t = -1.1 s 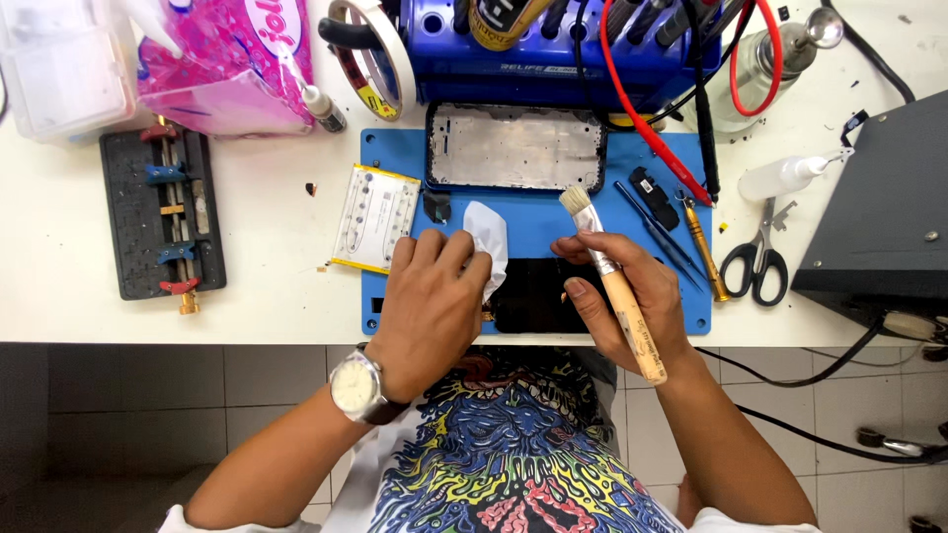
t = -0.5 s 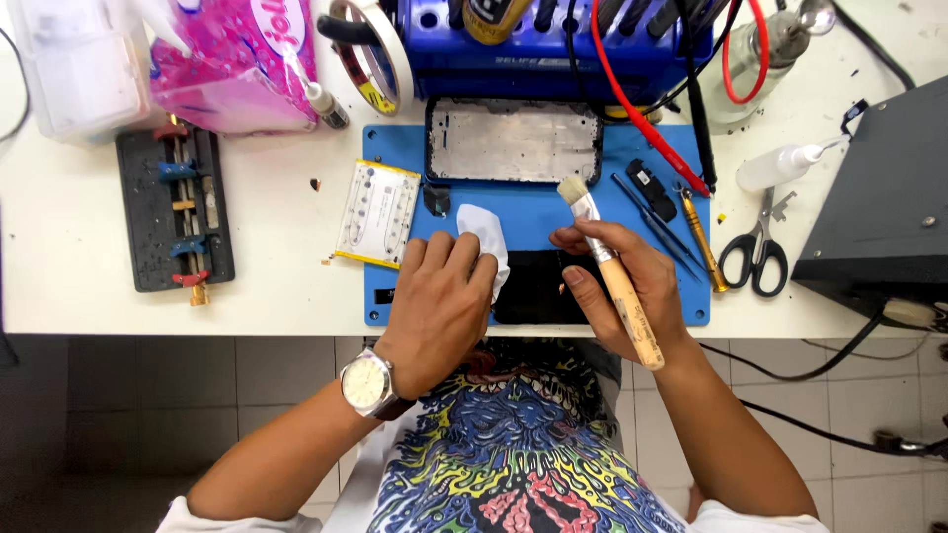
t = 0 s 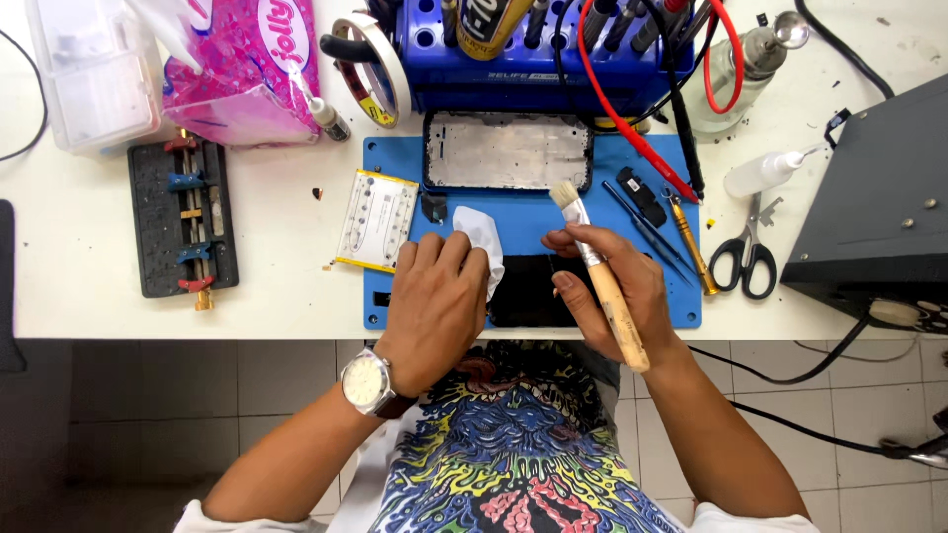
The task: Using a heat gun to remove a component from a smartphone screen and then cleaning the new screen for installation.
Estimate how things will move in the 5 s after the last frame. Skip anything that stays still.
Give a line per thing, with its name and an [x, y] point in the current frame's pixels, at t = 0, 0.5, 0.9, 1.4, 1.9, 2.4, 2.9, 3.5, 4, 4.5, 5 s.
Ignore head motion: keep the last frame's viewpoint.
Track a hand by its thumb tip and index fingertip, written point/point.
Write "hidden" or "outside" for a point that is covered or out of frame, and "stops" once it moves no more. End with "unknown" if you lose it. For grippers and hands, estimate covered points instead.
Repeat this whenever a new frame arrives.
wooden-handled brush: [600, 275] [700, 282] [769, 279] [767, 241] [745, 242] stops
white tissue: [478, 246] [593, 253] [625, 258] [644, 265] [560, 235] [570, 236] [593, 244] [596, 249] [589, 245] [535, 262] [513, 251]
left hand: [480, 272]/[469, 280] [585, 276]/[569, 283] [620, 284]/[599, 288] [635, 291]/[614, 293] [536, 252]/[549, 241] [508, 279]/[497, 271] [546, 258]/[540, 260] [531, 235]/[546, 213] [513, 208]/[502, 199] [532, 291]/[536, 220] [504, 285]/[516, 265]
right hand: [555, 274]/[564, 231] [691, 313]/[721, 223] [744, 316]/[790, 227] [729, 260]/[764, 230] [544, 284]/[559, 223] [558, 248]/[556, 225] [587, 252]/[586, 232] [581, 257]/[589, 231] [579, 256]/[598, 229] [547, 264]/[551, 253] [530, 249]/[526, 244]

